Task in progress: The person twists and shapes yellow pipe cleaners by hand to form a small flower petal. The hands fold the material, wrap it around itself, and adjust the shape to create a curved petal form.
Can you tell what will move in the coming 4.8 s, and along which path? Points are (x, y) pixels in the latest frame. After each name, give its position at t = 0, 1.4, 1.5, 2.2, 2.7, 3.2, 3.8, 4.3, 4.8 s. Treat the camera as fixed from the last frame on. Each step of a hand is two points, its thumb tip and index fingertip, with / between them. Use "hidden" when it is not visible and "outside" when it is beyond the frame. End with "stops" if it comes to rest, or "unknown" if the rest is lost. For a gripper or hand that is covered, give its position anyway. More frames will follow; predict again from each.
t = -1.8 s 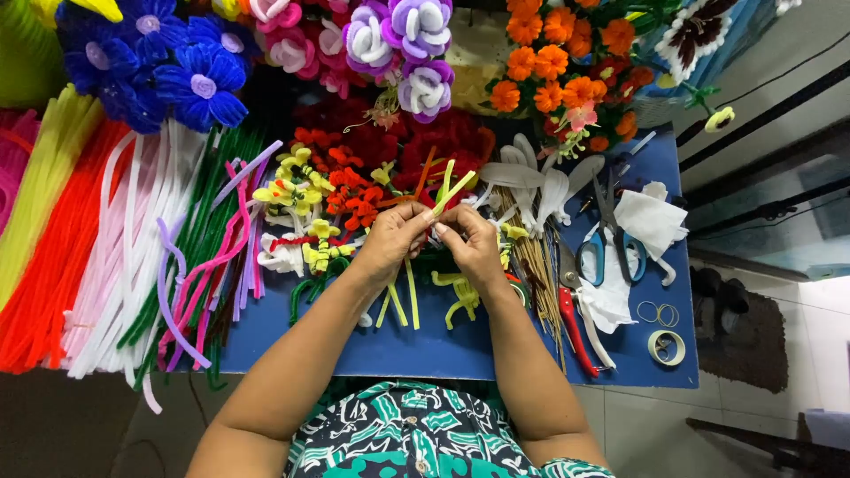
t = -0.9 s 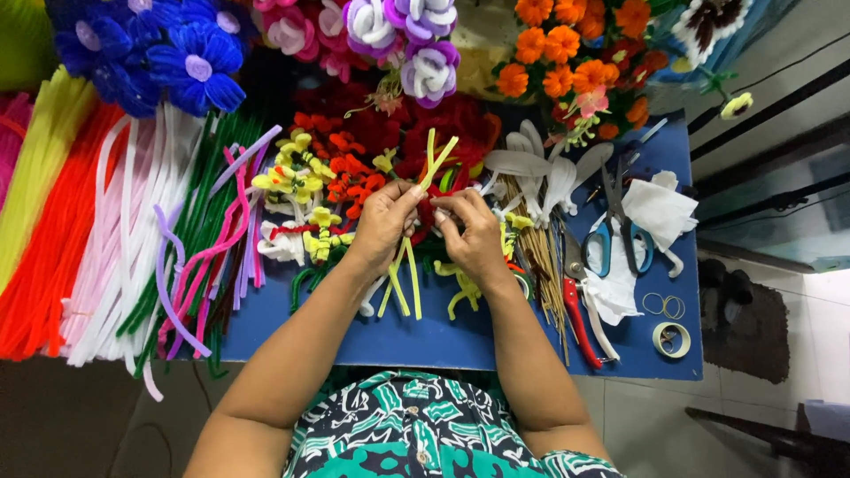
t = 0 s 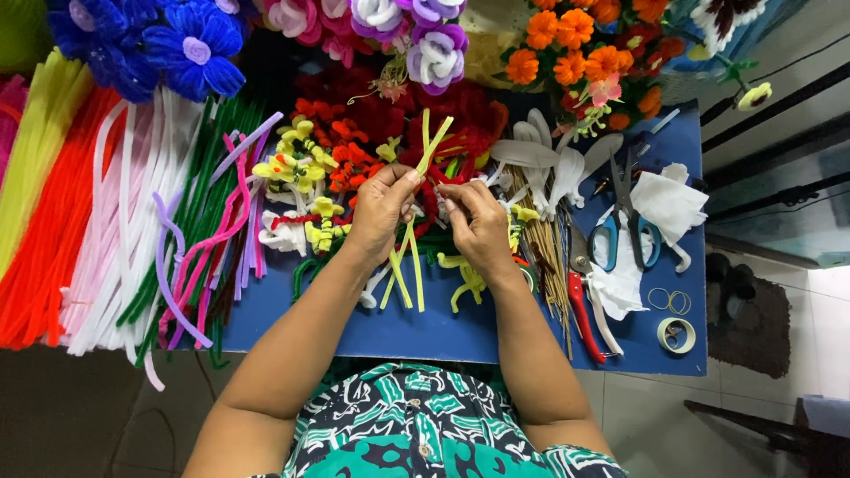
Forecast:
bunch of short yellow pipe cleaners: (420, 170) (451, 203) (450, 204) (451, 206) (457, 207) (459, 207) (457, 209) (451, 206) (448, 207)
left hand: (418, 177)/(422, 179) (445, 207)/(450, 211) (445, 208)/(449, 213) (449, 207)/(455, 209) (450, 213)/(455, 212) (456, 220)/(457, 221) (450, 215)/(454, 220) (446, 211)/(449, 216) (449, 216)/(446, 220)
right hand: (450, 196)/(437, 185) (456, 200)/(448, 191) (456, 204)/(449, 195) (457, 207)/(455, 204) (457, 208)/(454, 209) (461, 206)/(458, 206) (461, 211)/(460, 207) (462, 213)/(451, 191) (444, 212)/(439, 198)

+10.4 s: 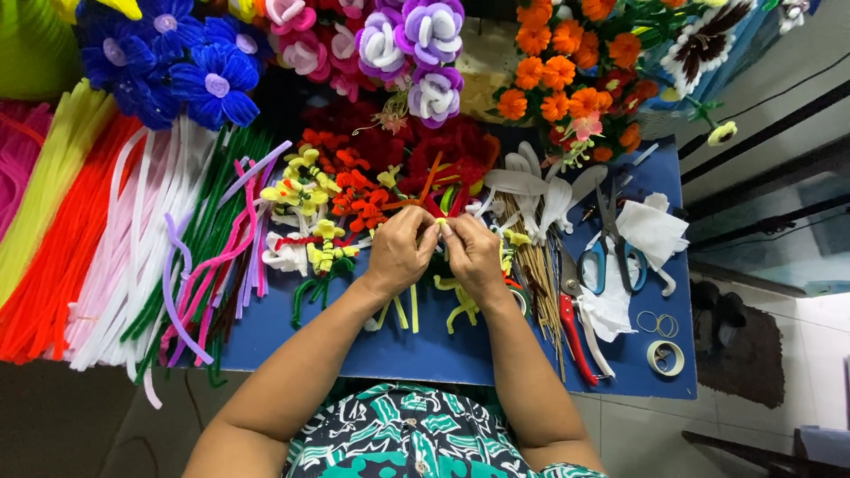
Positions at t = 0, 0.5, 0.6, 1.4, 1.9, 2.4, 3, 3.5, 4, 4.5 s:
bunch of short yellow pipe cleaners: (441, 223) (444, 223) (444, 223) (443, 223) (446, 223) (449, 226) (446, 229) (447, 231) (444, 235) (438, 242)
left hand: (437, 223)/(434, 229) (438, 222)/(437, 227) (440, 222)/(438, 225) (440, 221)/(439, 225) (441, 225)/(448, 222) (449, 233)/(455, 221) (450, 236)/(458, 230) (447, 236)/(456, 230) (449, 234)/(457, 241) (449, 238)/(453, 243)
right hand: (444, 224)/(436, 231) (447, 223)/(437, 226) (448, 221)/(438, 223) (450, 220)/(437, 216) (453, 220)/(449, 218) (456, 220)/(452, 220) (451, 224)/(449, 219) (449, 227)/(449, 217) (450, 224)/(443, 211) (448, 228)/(441, 223)

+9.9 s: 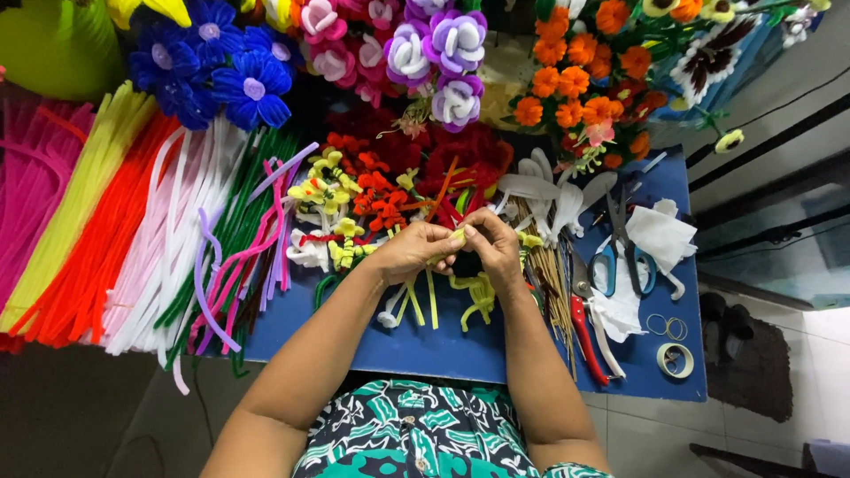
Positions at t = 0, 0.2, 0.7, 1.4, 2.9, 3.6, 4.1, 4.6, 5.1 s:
bunch of short yellow pipe cleaners: (453, 239) (456, 225) (445, 216) (463, 224) (457, 228) (459, 227) (461, 228) (455, 223) (451, 222)
left hand: (462, 241)/(465, 249) (460, 228)/(465, 231) (453, 214)/(457, 214) (465, 230)/(463, 218) (451, 219)/(454, 224) (460, 229)/(458, 221) (455, 227)/(459, 225) (451, 218)/(454, 213) (450, 222)/(453, 222)

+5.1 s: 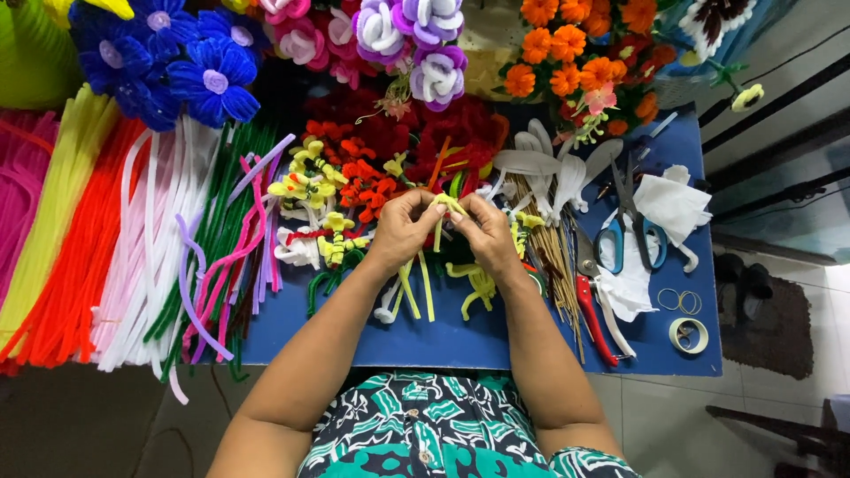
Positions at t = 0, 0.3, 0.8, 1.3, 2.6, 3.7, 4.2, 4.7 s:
bunch of short yellow pipe cleaners: (444, 206) (443, 205) (441, 207) (436, 208) (447, 233) (458, 230) (449, 211) (449, 219)
left hand: (443, 206)/(446, 205) (447, 205)/(448, 201) (450, 197)/(453, 192) (444, 199)/(456, 209) (455, 241)/(461, 240) (459, 241)/(463, 245) (440, 207)/(453, 203) (439, 211)/(452, 204)
right hand: (453, 212)/(454, 220) (451, 213)/(450, 221) (449, 213)/(445, 228) (470, 204)/(462, 196) (449, 228)/(445, 230) (463, 214)/(472, 232) (483, 201)/(469, 229) (455, 226)/(447, 243)

